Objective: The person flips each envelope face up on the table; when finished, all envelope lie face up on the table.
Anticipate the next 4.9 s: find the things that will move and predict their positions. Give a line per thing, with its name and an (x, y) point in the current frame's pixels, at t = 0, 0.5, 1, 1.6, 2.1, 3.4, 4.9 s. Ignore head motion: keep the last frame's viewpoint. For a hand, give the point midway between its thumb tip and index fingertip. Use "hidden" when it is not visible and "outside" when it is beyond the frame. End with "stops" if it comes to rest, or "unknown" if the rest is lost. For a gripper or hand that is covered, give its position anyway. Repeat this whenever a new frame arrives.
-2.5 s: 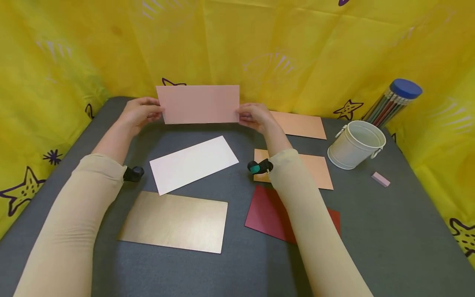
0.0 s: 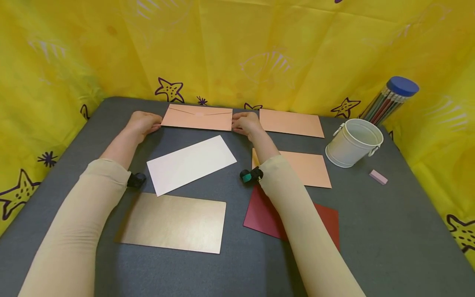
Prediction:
white envelope: (191, 164) (191, 164) (191, 164) (191, 164) (191, 162) (213, 127) (203, 135)
left hand: (157, 117) (157, 124) (170, 149) (169, 160) (170, 159) (168, 131) (160, 128)
right hand: (229, 121) (229, 127) (222, 144) (225, 153) (226, 152) (248, 126) (242, 133)

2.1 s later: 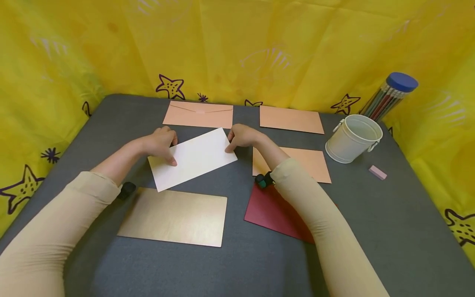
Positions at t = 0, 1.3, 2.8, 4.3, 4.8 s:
white envelope: (192, 158) (213, 124) (204, 132) (192, 145) (191, 146)
left hand: (171, 155) (169, 128) (162, 124) (152, 139) (152, 140)
right hand: (226, 148) (248, 123) (242, 130) (228, 142) (228, 142)

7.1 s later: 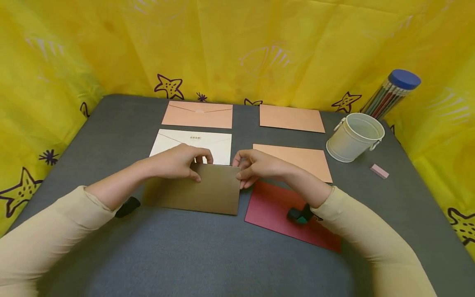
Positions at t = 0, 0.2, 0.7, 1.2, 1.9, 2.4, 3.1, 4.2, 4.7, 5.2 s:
gold envelope: (191, 188) (203, 180) (224, 164) (232, 145) (233, 131) (231, 133) (229, 145) (196, 177) (185, 188) (182, 191)
left hand: (201, 175) (195, 166) (187, 148) (186, 137) (184, 127) (182, 131) (181, 133) (154, 157) (143, 169) (140, 173)
right hand: (232, 174) (243, 166) (266, 151) (277, 137) (278, 134) (276, 136) (271, 137) (242, 163) (232, 177) (231, 180)

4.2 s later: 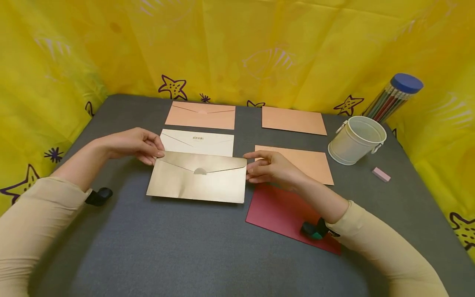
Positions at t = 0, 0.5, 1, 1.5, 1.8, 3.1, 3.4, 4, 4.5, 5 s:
gold envelope: (198, 177) (187, 188) (184, 190) stops
peach envelope: (293, 120) (293, 120) (293, 120) (293, 120) (293, 120) (293, 120) (293, 119) (288, 119) (282, 113) (257, 98)
left hand: (157, 156) (147, 168) (143, 172) (160, 156) (185, 138) (261, 114) (263, 116) (260, 116) (245, 113) (215, 103)
right hand: (244, 164) (234, 178) (233, 180) (253, 154) (270, 133) (311, 110) (313, 115) (310, 118) (313, 115) (288, 101)

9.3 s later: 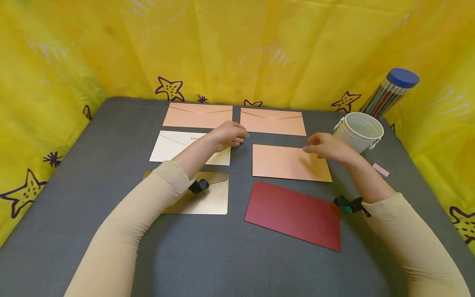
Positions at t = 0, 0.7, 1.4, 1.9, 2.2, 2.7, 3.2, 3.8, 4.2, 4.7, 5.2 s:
peach envelope: (291, 163) (292, 163) (289, 154) (288, 146) (289, 140) (283, 147) (277, 152) stops
left hand: (244, 133) (254, 152) (246, 147) (245, 142) (244, 136) (241, 138) (237, 147) (236, 146) (239, 143) (265, 175) (261, 192)
right hand: (305, 144) (326, 169) (325, 163) (327, 157) (328, 151) (320, 151) (311, 154) (310, 156) (312, 155) (311, 177) (318, 204)

